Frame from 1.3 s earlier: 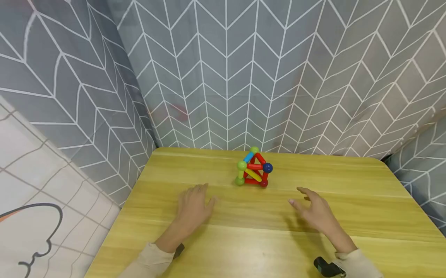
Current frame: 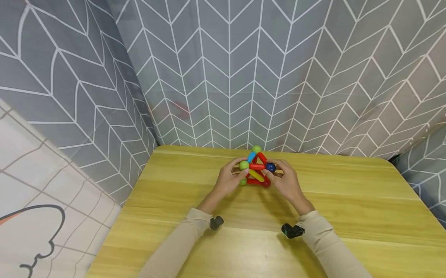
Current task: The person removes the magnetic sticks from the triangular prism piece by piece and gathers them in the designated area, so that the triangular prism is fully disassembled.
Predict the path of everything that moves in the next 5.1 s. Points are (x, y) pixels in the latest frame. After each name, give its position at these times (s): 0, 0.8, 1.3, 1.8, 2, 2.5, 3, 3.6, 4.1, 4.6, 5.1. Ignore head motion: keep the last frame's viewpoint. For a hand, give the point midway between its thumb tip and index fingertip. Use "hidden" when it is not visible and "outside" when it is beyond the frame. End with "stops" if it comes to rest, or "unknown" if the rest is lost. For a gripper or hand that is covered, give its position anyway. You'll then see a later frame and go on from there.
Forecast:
dark blue magnetic ball: (270, 167) (270, 167) (270, 167) (270, 167) (270, 167) (271, 166) (271, 167) (272, 168) (285, 196) (290, 249) (286, 271)
right hand: (264, 167) (264, 167) (264, 166) (264, 166) (264, 165) (265, 165) (266, 166) (265, 167) (279, 167) (284, 240) (282, 275)

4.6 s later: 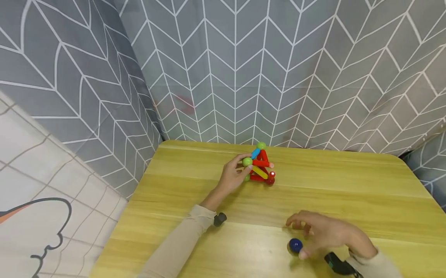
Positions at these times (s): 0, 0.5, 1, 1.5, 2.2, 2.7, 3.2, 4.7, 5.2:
magnetic stick-and-ball prism: (259, 169) (259, 169) (259, 170) (259, 170) (256, 176) stops
dark blue magnetic ball: (295, 246) (291, 268) (292, 228) (289, 185) (284, 175) (285, 175) (284, 175) hidden hidden
red magnetic stick: (265, 155) (265, 155) (265, 155) (265, 155) (265, 155) (265, 155) (265, 155) (269, 169) (275, 169)
right hand: (290, 237) (287, 272) (287, 232) (287, 187) (281, 176) (281, 175) (283, 168) (263, 172) (270, 170)

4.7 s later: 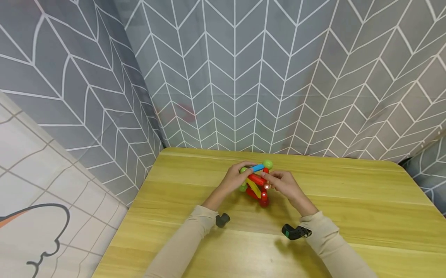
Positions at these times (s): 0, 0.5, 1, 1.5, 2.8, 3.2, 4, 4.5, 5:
red magnetic stick: (266, 173) (271, 173) (280, 171) (282, 171) (283, 170) (287, 171) (296, 182) (286, 189) (285, 189)
right hand: (262, 178) (269, 176) (275, 170) (272, 166) (272, 167) (276, 167) (291, 178) (286, 188) (285, 190)

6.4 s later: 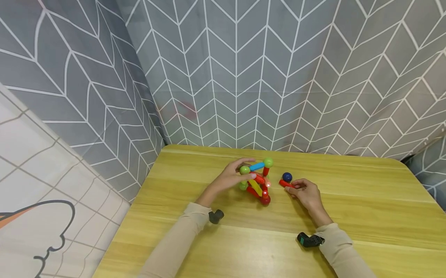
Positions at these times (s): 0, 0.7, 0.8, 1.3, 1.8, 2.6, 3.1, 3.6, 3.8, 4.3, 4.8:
red magnetic stick: (259, 179) (259, 179) (259, 179) (259, 179) (262, 178) (261, 178) (261, 177) (262, 178) (264, 177) (270, 174) (277, 174)
right hand: (288, 187) (290, 183) (288, 181) (268, 176) (257, 178) (251, 176) (251, 177) (251, 178) (254, 175) (264, 173) (273, 173)

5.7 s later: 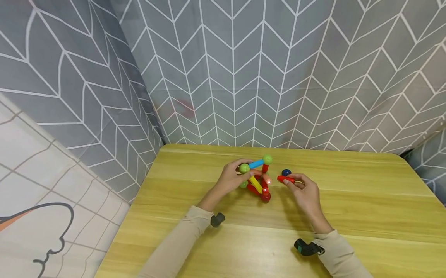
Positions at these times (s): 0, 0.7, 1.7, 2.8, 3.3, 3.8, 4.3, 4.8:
right hand: (286, 180) (286, 185) (286, 187) (288, 185) (289, 183) (289, 180) (283, 177) (277, 175)

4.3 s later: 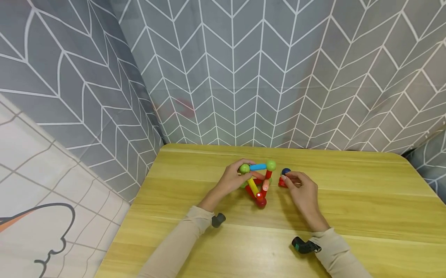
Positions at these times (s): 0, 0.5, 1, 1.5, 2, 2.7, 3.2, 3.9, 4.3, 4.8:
green magnetic ball: (271, 165) (271, 165) (272, 171) (272, 171) (272, 172) (273, 173) (274, 172) (277, 169) (286, 165) (297, 163)
right hand: (283, 176) (277, 174) (273, 173) (269, 172) (267, 172) (266, 172) (266, 172) (271, 167) (281, 163) (292, 162)

